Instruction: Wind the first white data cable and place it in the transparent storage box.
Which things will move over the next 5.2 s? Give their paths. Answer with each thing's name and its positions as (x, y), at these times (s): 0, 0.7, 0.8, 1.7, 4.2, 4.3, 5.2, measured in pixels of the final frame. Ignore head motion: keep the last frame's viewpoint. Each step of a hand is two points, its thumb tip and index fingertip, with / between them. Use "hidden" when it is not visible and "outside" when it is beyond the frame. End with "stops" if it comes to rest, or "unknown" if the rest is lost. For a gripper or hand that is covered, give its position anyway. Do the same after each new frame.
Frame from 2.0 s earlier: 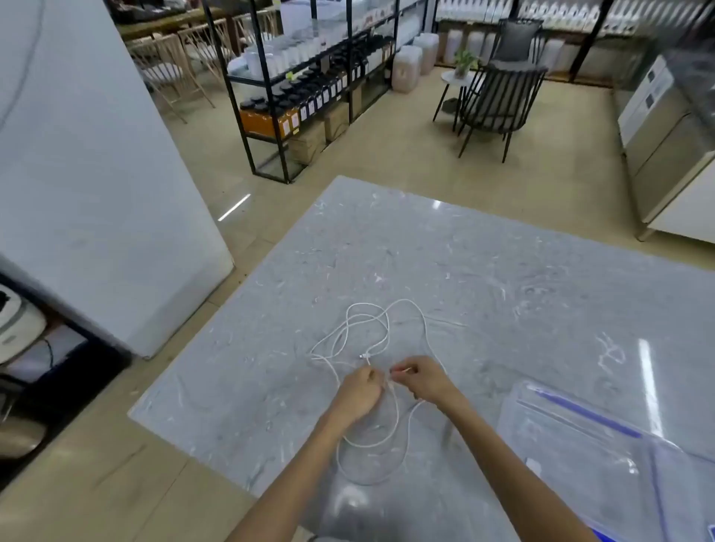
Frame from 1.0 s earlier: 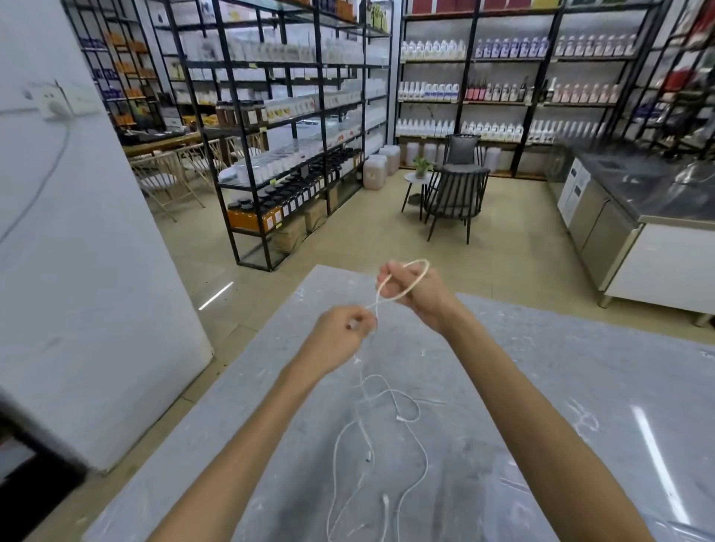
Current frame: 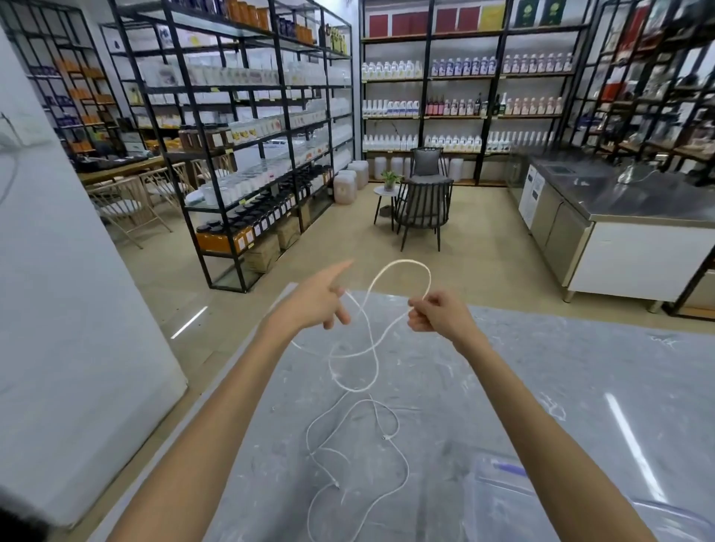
off-white data cable: (380, 318) (524, 219) (572, 230) (653, 253) (657, 237) (626, 238) (706, 253)
left hand: (339, 294)/(351, 261) (528, 217)/(544, 236) (585, 191)/(604, 206) (684, 191)/(671, 267) (652, 166)/outside (635, 166)/outside (705, 180)/outside
right hand: (414, 301)/(410, 308) (536, 199)/(516, 199) (553, 200)/(530, 193) (681, 247)/(666, 259) unknown

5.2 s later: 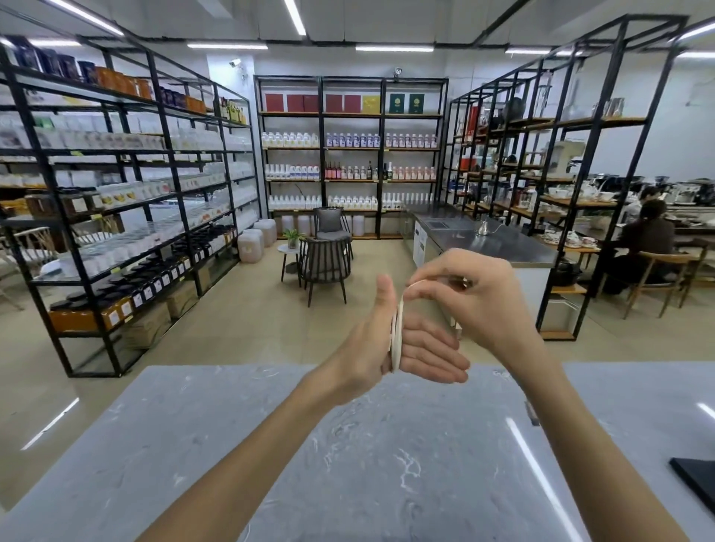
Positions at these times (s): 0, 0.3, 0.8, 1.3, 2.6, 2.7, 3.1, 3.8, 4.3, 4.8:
off-white data cable: (398, 333) (377, 310) (370, 336) (369, 330) (377, 354) (380, 351) (393, 346) (384, 315) (381, 331) (383, 317)
left hand: (389, 273)/(455, 356) (373, 249)/(438, 315) (367, 278)/(417, 330) (380, 276)/(385, 355) (396, 297)/(373, 360) (402, 297)/(382, 360) (395, 287)/(392, 340) (382, 309)/(394, 326) (366, 309)/(383, 319) (361, 297)/(381, 310)
right hand: (412, 280)/(411, 286) (393, 315)/(375, 323) (385, 341)/(377, 340) (379, 327)/(362, 343) (398, 335)/(376, 344) (400, 331)/(382, 346) (405, 322)/(392, 334) (406, 304)/(390, 294) (407, 309)/(390, 304) (404, 301)/(394, 290)

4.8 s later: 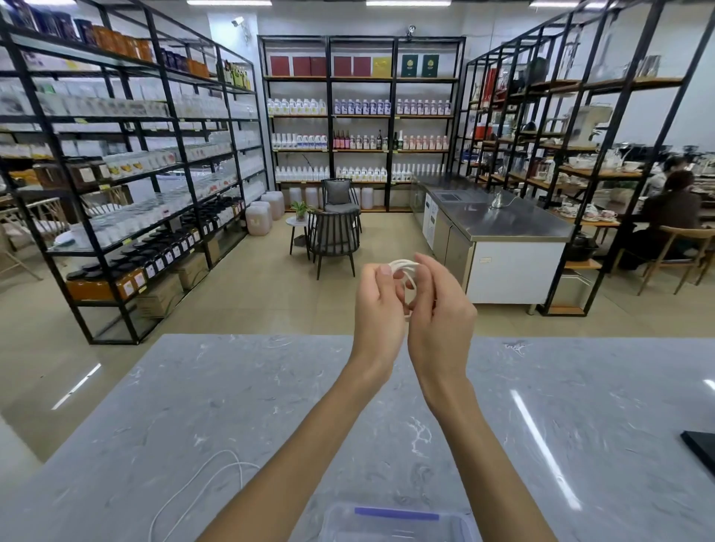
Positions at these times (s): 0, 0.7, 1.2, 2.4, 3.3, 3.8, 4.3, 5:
off-white data cable: (404, 285) (404, 304) (409, 312) (447, 304) (406, 333) (422, 339) (425, 344) (442, 308)
left hand: (381, 265)/(403, 278) (383, 272)/(396, 289) (408, 300)/(398, 287) (425, 319)/(427, 313) (391, 304)/(398, 326) (412, 312)/(414, 330) (411, 320)/(429, 311) (439, 311)/(454, 288)
right hand: (428, 269)/(416, 257) (419, 295)/(414, 271) (421, 293)/(407, 278) (460, 282)/(449, 274) (428, 308)/(414, 301) (418, 338)/(404, 320) (420, 343)/(417, 311) (470, 291)/(467, 285)

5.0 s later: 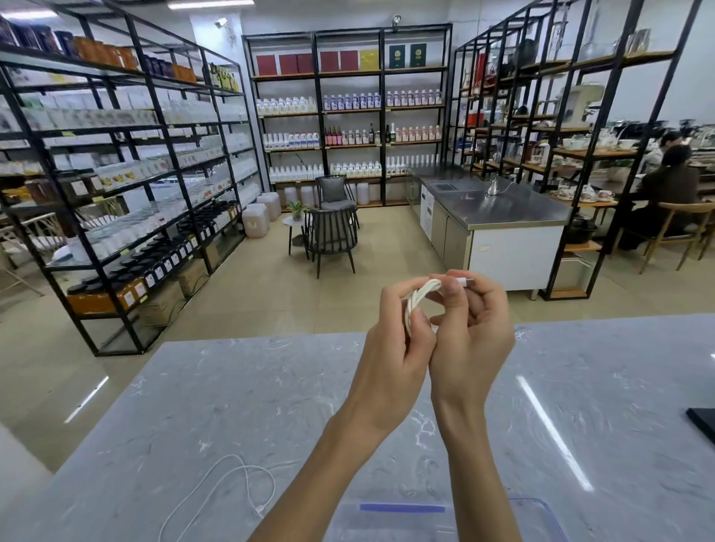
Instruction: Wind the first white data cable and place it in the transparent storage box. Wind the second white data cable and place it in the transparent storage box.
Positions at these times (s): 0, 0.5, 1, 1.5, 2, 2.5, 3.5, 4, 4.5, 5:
off-white data cable: (426, 302) (388, 342) (380, 539) outside outside outside outside outside hidden hidden
white data cable: (221, 493) (221, 493) (221, 493) (221, 493) (221, 493) (119, 532) outside (128, 466) (148, 334) (238, 278)
left hand: (424, 305)/(437, 280) (373, 320)/(392, 311) (353, 523)/(351, 499) outside outside outside (160, 507)/(168, 510) (162, 393)/(171, 399) (193, 260)/(206, 245) (183, 271)/(218, 278)
right hand: (456, 281)/(452, 276) (412, 323)/(401, 314) (394, 527)/(386, 519) outside outside (289, 518)/(289, 522) (251, 539)/(250, 521) (210, 402)/(224, 361) (168, 358)/(158, 366) (223, 237)/(214, 240)

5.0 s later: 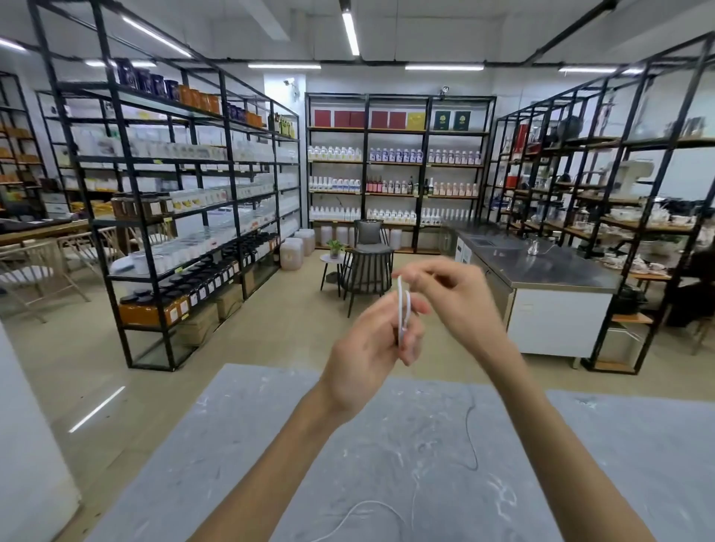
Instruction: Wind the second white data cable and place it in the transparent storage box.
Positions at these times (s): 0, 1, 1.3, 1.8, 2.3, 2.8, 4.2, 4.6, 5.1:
white data cable: (403, 313) (359, 307) (381, 359) (350, 329) (341, 309) (360, 336) (389, 404) (341, 389) (373, 423)
left hand: (399, 303)/(425, 313) (330, 270)/(387, 281) (378, 321)/(415, 359) (328, 292)/(368, 308) (308, 270)/(370, 290) (309, 284)/(394, 311) (347, 332)/(436, 393) (338, 350)/(371, 367) (396, 423)/(408, 442)
right hand: (405, 275)/(397, 277) (368, 357)/(356, 385) (389, 337)/(395, 341) (357, 408)/(359, 416) (350, 395)/(343, 427) (365, 350)/(364, 375) (372, 344)/(380, 359) (360, 431)/(366, 426) (382, 393)/(354, 393)

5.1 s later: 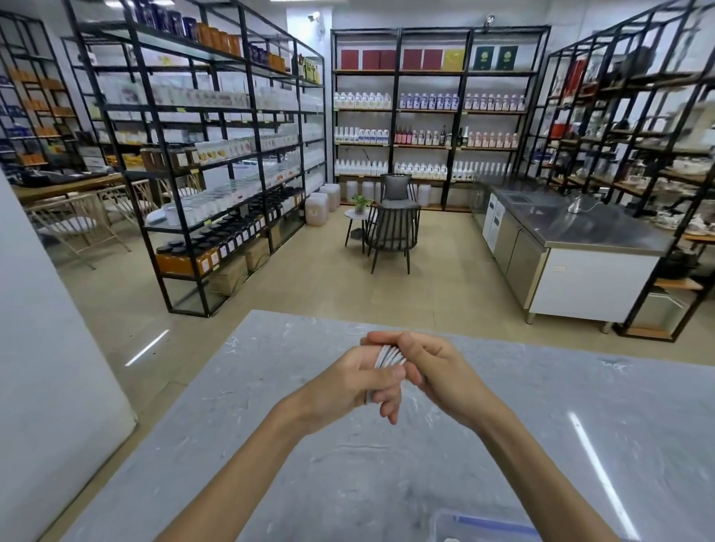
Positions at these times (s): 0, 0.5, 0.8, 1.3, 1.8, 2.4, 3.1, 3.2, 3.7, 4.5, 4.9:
white data cable: (387, 363) (374, 356) (371, 356) (387, 365) (387, 371) (383, 381) (382, 390) (382, 390) (383, 386) (395, 368) (379, 382)
left hand: (409, 364)/(420, 382) (386, 350)/(387, 369) (369, 334)/(372, 346) (371, 345)/(368, 339) (362, 350)/(375, 358) (371, 379)/(376, 348) (378, 370)/(384, 363) (377, 369)/(367, 345) (375, 378)/(358, 325) (371, 371)/(371, 362) (371, 366)/(373, 351)
right hand: (396, 335)/(369, 335) (391, 341)/(375, 333) (385, 335)/(369, 320) (400, 339)/(382, 344) (400, 339)/(376, 346) (391, 363)/(364, 329) (386, 363)/(366, 362) (388, 362)/(366, 363) (390, 375)/(375, 358) (407, 344)/(397, 351) (385, 357)/(370, 358)

